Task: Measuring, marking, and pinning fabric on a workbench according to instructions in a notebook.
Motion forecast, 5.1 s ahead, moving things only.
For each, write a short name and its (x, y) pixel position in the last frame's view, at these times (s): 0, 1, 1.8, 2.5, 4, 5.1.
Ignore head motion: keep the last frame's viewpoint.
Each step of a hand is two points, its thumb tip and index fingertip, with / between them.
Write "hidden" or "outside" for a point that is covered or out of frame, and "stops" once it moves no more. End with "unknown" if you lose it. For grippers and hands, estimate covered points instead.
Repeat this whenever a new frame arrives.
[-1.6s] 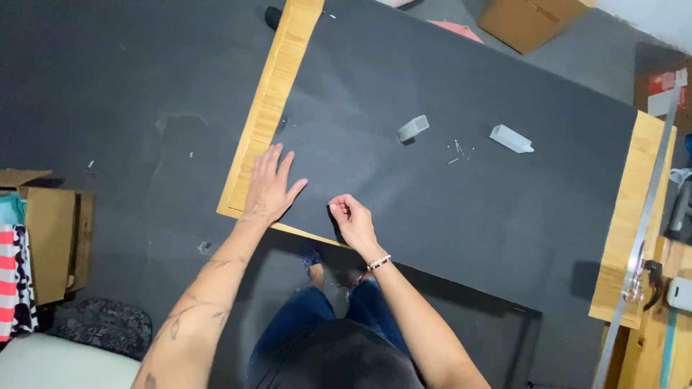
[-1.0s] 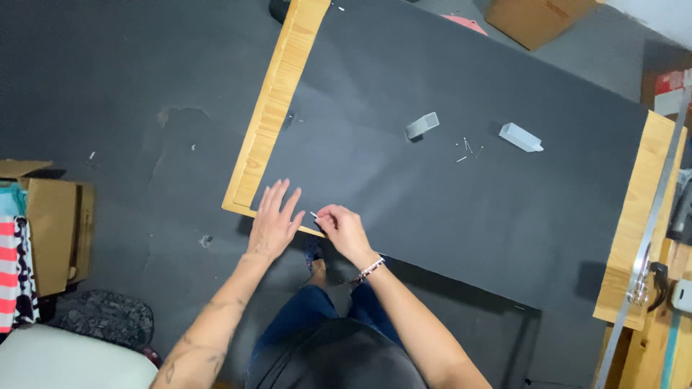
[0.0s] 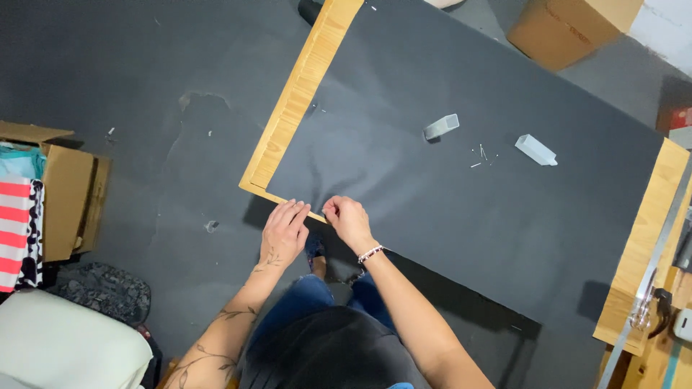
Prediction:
black fabric sheet: (463, 155) (458, 157) (458, 157) (458, 157) (463, 171) (459, 160)
sewing pin: hidden hidden (470, 160) (455, 235) (429, 265) hidden
left hand: (300, 222)/(309, 206) (315, 217)/(316, 200) (385, 263)/(399, 237) (409, 276)/(427, 246) (419, 276)/(430, 262) (454, 283)/(468, 248)
right hand: (327, 212)/(327, 214) (363, 206)/(369, 204) (466, 182)/(469, 172) (462, 239)/(461, 237) (433, 266)/(434, 264) (492, 171)/(500, 172)

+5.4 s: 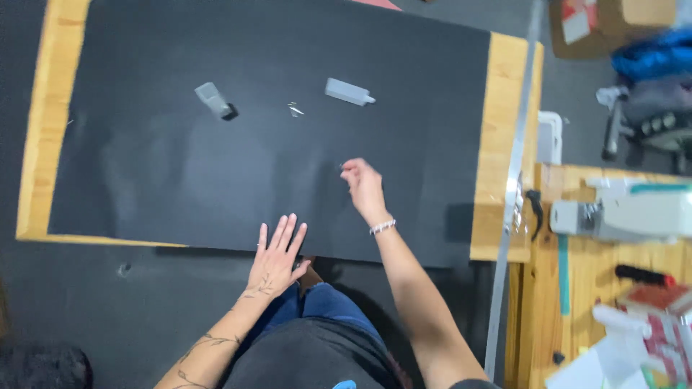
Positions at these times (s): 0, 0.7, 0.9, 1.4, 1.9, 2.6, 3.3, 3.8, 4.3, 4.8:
black fabric sheet: (270, 124) (270, 124) (270, 124) (270, 124) (281, 151) (290, 155) (295, 157) (295, 157) (295, 157) (284, 154)
sewing pin: (343, 169) (390, 247) (398, 253) (404, 254) (401, 256) (399, 260) (406, 258) (416, 256) (423, 257) (419, 261)
left hand: (308, 260)/(305, 225) (356, 277)/(373, 254) (368, 277)/(379, 256) (385, 274)/(390, 253) (379, 271)/(385, 253) (379, 271)/(385, 254) (379, 271)/(387, 251) (381, 273)/(394, 253) (396, 275)/(402, 255) (395, 274)/(402, 256)
right hand: (342, 174)/(344, 171) (390, 250)/(389, 246) (400, 257)/(399, 251) (404, 258)/(402, 254) (399, 253)/(398, 252) (397, 256)/(406, 251) (402, 258)/(403, 249) (416, 257)/(413, 253) stops

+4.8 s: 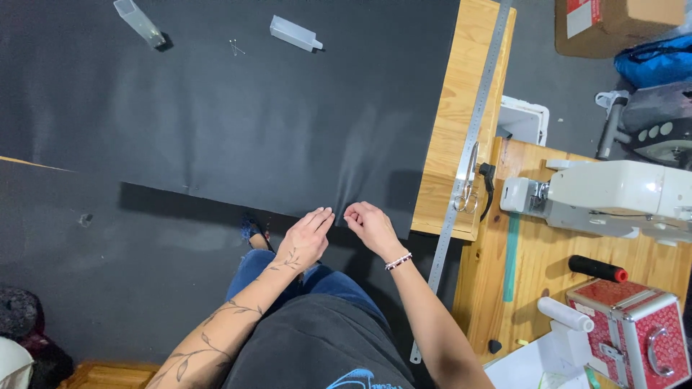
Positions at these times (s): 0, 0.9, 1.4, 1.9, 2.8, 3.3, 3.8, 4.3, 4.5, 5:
black fabric sheet: (222, 95) (233, 81) (233, 81) (233, 81) (233, 81) (233, 81) (233, 81) (247, 80) stops
sewing pin: (344, 218) (345, 215) (331, 210) (316, 206) stops
sewing pin: hidden hidden hidden (224, 53) (329, 146) (392, 202) (380, 177) (374, 183) (380, 178) (382, 173)
left hand: (324, 234)/(333, 216) (323, 235)/(332, 216) (214, 119)/(193, 88) (167, 98)/(135, 53) (281, 160)/(290, 145) (349, 199)/(358, 184) (353, 208)/(373, 171) (367, 184)/(379, 164) (364, 173)/(377, 164) (364, 170)/(376, 164)
right hand: (348, 220)/(348, 218) (348, 222)/(357, 214) (243, 70)/(255, 68) (225, 58)/(236, 58) (328, 151)/(331, 144) (394, 203)/(394, 199) (379, 177)/(381, 177) (377, 184)/(379, 182) (379, 181)/(379, 180) (381, 176)/(381, 176)

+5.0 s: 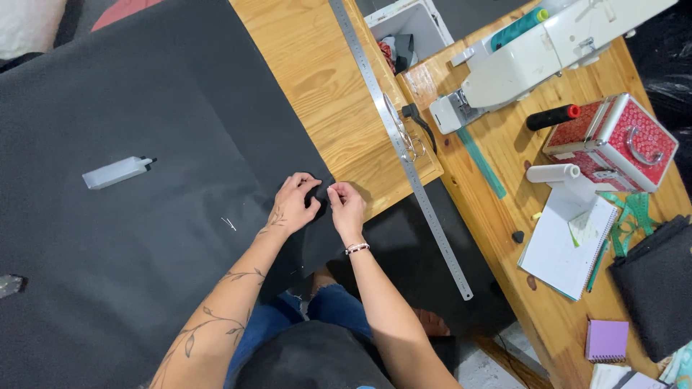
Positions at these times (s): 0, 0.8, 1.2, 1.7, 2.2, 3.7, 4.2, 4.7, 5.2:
black fabric sheet: (157, 194) (149, 193) (149, 193) (149, 193) (149, 193) (139, 210) (149, 197) stops
sewing pin: (231, 225) (231, 225) (245, 218) (288, 141) (273, 104) (321, 127) stops
sewing pin: (226, 221) (226, 221) (226, 221) (226, 221) (226, 221) (226, 221) (253, 225) (277, 229) (288, 73)
left hand: (314, 199)/(319, 185) (338, 237)/(342, 205) (272, 266)/(269, 273) (257, 146)/(256, 129) (264, 105)/(264, 93) (231, 152)/(213, 126) (268, 174)/(253, 148) (273, 168)/(261, 149) (272, 62)/(272, 47)
right hand: (331, 190)/(331, 189) (235, 231)/(243, 214) (254, 222)/(248, 218) (288, 136)/(287, 134) (277, 102)/(279, 99) (250, 164)/(258, 127) (256, 251)/(267, 243) (281, 232)/(285, 232) (290, 84)/(288, 81)

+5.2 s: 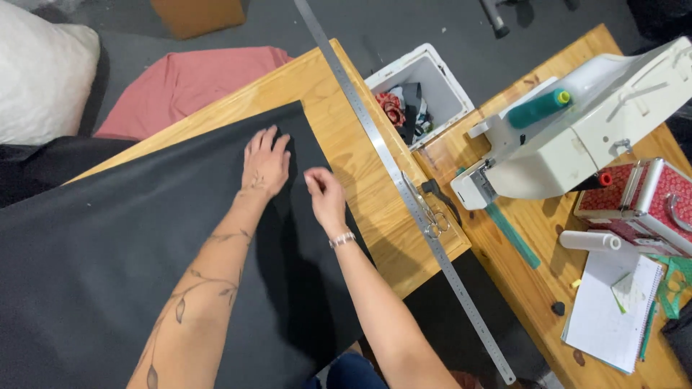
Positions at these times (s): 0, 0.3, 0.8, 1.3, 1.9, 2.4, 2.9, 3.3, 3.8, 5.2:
black fabric sheet: (173, 265) (173, 265) (173, 265) (175, 266) (180, 265) (180, 265) (146, 314) (150, 324) stops
clear plastic pin case base: outside outside outside outside outside outside outside outside outside (396, 245)
translucent pin case lid with tab: (192, 313) (192, 313) (192, 313) (192, 313) (192, 313) (192, 313) (192, 313) (192, 313) outside (386, 222)
sewing pin: (306, 175) (302, 139) (300, 138) (298, 132) (300, 131) (300, 131) (300, 131) (300, 131) (300, 131) hidden
left hand: (288, 155)/(288, 140) (289, 136)/(289, 119) (293, 137)/(290, 122) (287, 136)/(292, 133) (297, 144)/(292, 115) (300, 233)/(276, 209) (264, 324)/(265, 305) outside (151, 377)/(122, 368) (268, 348)/(218, 337)
right hand: (307, 179)/(306, 176) (302, 141)/(304, 140) (301, 142)/(303, 141) (300, 135)/(302, 136) (329, 155)/(333, 150) (360, 252)/(360, 243) (318, 253)/(320, 225) (268, 265)/(268, 236) (176, 381)/(160, 362) (382, 240)/(398, 235)

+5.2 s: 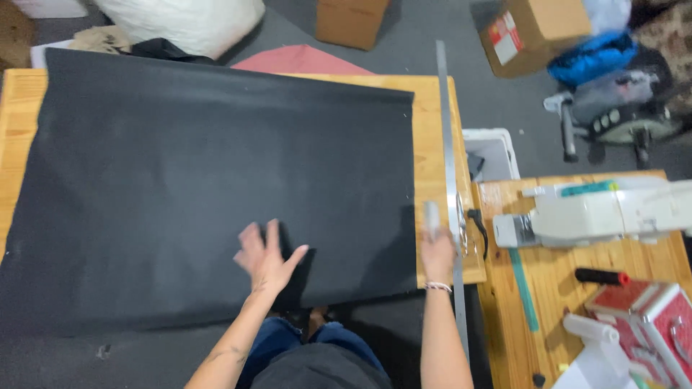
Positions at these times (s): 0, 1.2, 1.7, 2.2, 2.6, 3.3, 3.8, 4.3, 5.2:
black fabric sheet: (222, 194) (219, 192) (216, 197) (199, 187) (204, 165) (218, 143) (218, 181) (204, 199) (215, 206)
clear plastic pin case base: (434, 233) (446, 248) stops
translucent pin case lid with tab: (432, 215) (444, 232) stops
left hand: (306, 248)/(275, 220) (100, 259)/(71, 266) (79, 257)/(80, 261) outside outside (47, 235)/(47, 252) (57, 282)/(57, 291) (34, 302)/(35, 308) (37, 307)/(38, 312)
right hand: (421, 229)/(434, 234) (316, 143)/(323, 139) (324, 84)/(338, 94) (351, 80)/(346, 80) (381, 55)/(383, 55) (386, 205)/(389, 216) (372, 235)/(379, 245) (351, 226)/(361, 215) (363, 173)/(365, 176)

